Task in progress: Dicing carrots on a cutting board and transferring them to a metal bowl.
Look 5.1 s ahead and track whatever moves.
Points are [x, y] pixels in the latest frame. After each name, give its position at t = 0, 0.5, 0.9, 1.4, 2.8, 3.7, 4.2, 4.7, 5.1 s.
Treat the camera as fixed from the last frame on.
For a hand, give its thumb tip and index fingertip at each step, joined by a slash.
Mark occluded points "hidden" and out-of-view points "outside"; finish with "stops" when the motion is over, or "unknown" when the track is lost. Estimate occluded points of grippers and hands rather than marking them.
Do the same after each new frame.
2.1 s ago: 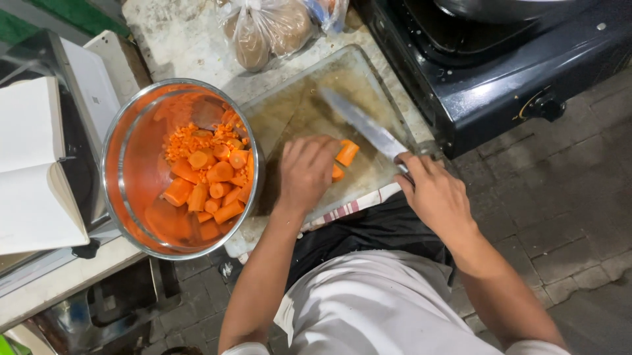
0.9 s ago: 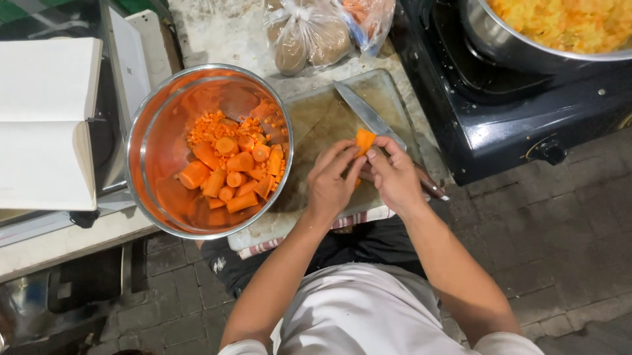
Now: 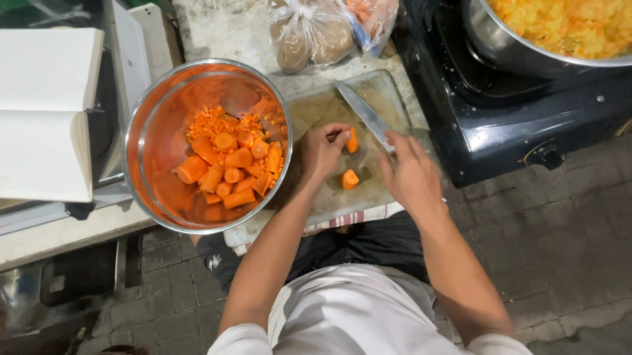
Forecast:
kitchen knife with brown handle: [377, 128] [383, 129] [359, 172] [356, 176] [351, 169] [348, 164] [345, 168] [335, 167] [375, 169]
left hand: [348, 135]/[349, 127] [344, 171]/[344, 162] [357, 182]/[354, 178] [355, 180]/[353, 177] [351, 184]/[352, 181] [349, 184]/[350, 182] stops
right hand: [380, 157]/[385, 136] [402, 182]/[402, 156] [381, 218]/[387, 205] [379, 220]/[385, 218] [378, 213]/[381, 216] [370, 205]/[379, 209] [369, 213]/[374, 216] [357, 201]/[364, 207] [394, 218]/[401, 217]

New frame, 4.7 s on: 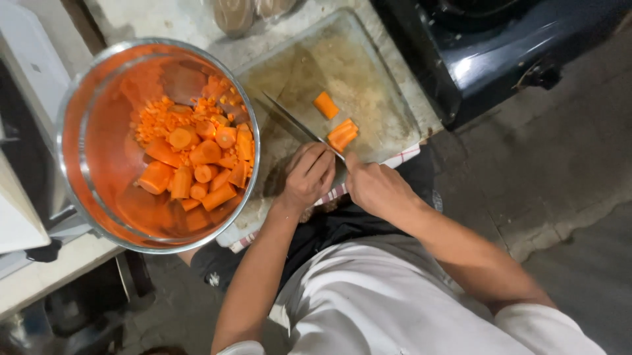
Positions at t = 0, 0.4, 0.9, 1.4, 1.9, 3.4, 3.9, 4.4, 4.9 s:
kitchen knife with brown handle: [318, 139] [363, 133] [372, 147] [362, 144] [349, 147] [328, 144] [317, 140] [325, 147] [315, 143]
carrot chunk: [333, 152] [333, 154] [329, 156] [321, 156] [331, 148] [329, 151] [325, 144] [329, 150] [323, 143]
stack of carrot slices: [343, 135] [343, 135] [343, 135] [355, 117] stops
left hand: [335, 157]/[335, 156] [332, 158]/[333, 152] [328, 162]/[331, 145] [324, 166]/[308, 149] [339, 161]/[328, 147] [336, 159]/[332, 154] [334, 154]/[329, 149] [334, 162]/[331, 158] [333, 159]/[330, 154]
right hand: [350, 172]/[358, 176] [393, 183]/[400, 180] [399, 187]/[407, 193] [390, 183]/[398, 186] [383, 186]/[390, 186] [369, 177]/[376, 175] [356, 170]/[366, 172] [362, 177]/[369, 174] [352, 173]/[362, 176]

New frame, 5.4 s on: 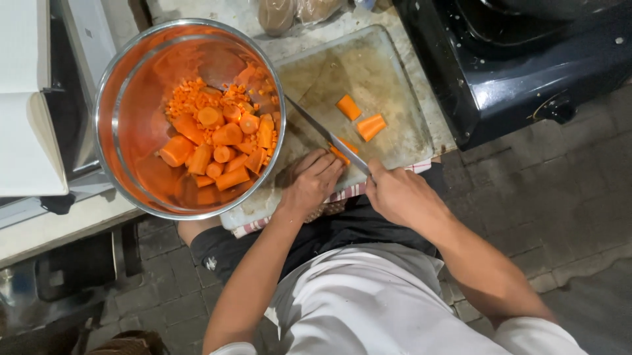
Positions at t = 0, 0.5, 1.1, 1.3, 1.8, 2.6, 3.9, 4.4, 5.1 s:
kitchen knife with brown handle: [339, 145] [333, 146] [344, 129] [355, 136] [363, 147] [351, 145] [387, 146] [367, 149] [349, 148]
left hand: [345, 164]/[346, 160] [341, 161]/[343, 158] [343, 163]/[343, 159] [345, 164]/[345, 134] [354, 164]/[344, 142] [337, 167]/[334, 162] [335, 142]/[334, 142] [342, 150]/[338, 143] [348, 156]/[345, 150]
right hand: [368, 180]/[377, 182] [364, 180]/[371, 184] [369, 169]/[381, 175] [379, 174]/[391, 181] [383, 187]/[393, 190] [377, 185]/[384, 187] [414, 192]/[421, 176] [395, 193]/[397, 172] [382, 189]/[379, 171]

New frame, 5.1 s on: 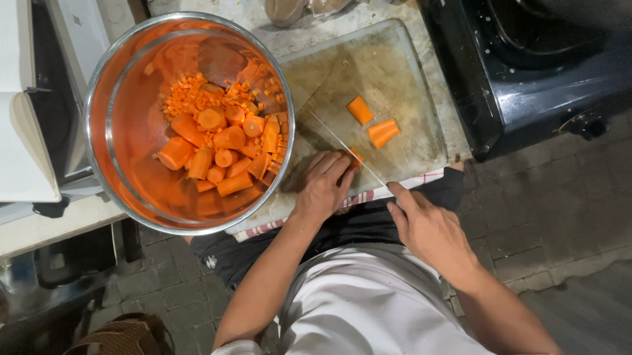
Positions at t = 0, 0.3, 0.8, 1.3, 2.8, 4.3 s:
kitchen knife with brown handle: [358, 160] [357, 159] [364, 141] [371, 131] [357, 129] [355, 134]
carrot chunk: [354, 158] [355, 158] [360, 159] [374, 153] [367, 149] [367, 151]
left hand: [357, 167]/[354, 161] [354, 163]/[352, 159] [367, 165]/[364, 157] [380, 161]/[376, 149] [370, 160]/[369, 159] [361, 162]/[367, 158]
right hand: [392, 206]/[390, 186] [389, 203]/[396, 200] [388, 184]/[397, 184] [403, 167]/[408, 166] [381, 163]/[393, 170] [378, 174]/[392, 179]

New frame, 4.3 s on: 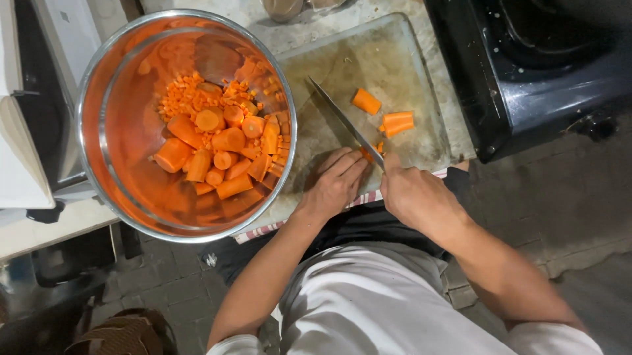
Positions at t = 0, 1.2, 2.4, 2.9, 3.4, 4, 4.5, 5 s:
kitchen knife with brown handle: [357, 135] [354, 139] [349, 139] [347, 135] [347, 134] [344, 137] [354, 137] [362, 144]
carrot chunk: [370, 153] [369, 155] [369, 151] [370, 149] [365, 165] [370, 151] [366, 155] [367, 142]
left hand: [364, 164]/[370, 161] [365, 168]/[366, 164] [355, 169]/[364, 165] [361, 166]/[365, 162] [359, 172]/[363, 167] [355, 167]/[359, 165] [357, 160]/[361, 159] [386, 201]/[388, 165]
right hand: [382, 176]/[395, 181] [381, 180]/[392, 182] [376, 183]/[384, 181] [374, 179]/[382, 176] [373, 175]/[384, 170] [371, 182]/[379, 179] [374, 179]/[388, 175] [399, 196]/[414, 186]

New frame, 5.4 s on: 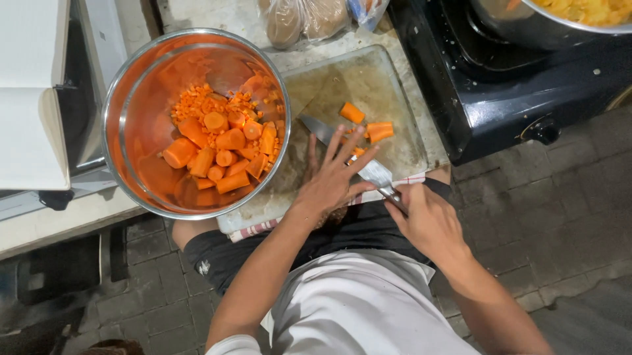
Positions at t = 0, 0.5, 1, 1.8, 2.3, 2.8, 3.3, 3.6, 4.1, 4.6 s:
kitchen knife with brown handle: [361, 164] [421, 189] [416, 189] [395, 184] [362, 178] [341, 174] [294, 151] [224, 173] [351, 143] [438, 150]
carrot chunk: [355, 151] [355, 149] [360, 154] [342, 159] hidden hidden hidden hidden hidden hidden
left hand: [376, 189]/[380, 148] [365, 165]/[353, 123] [381, 153]/[369, 128] [322, 145]/[324, 133] [359, 140]/[335, 117] [346, 139]/[332, 118] [251, 82]/[222, 37] [106, 39]/[112, 19] [130, 24]/[189, 81] [336, 129]/[337, 127]
right hand: [390, 207]/[408, 201] [456, 243]/[471, 224] [442, 228]/[443, 220] [424, 217]/[418, 203] [375, 204]/[371, 188] [356, 203]/[355, 194] [310, 214]/[316, 191] [262, 232]/[258, 205] [376, 207]/[379, 182] [435, 200]/[444, 180]

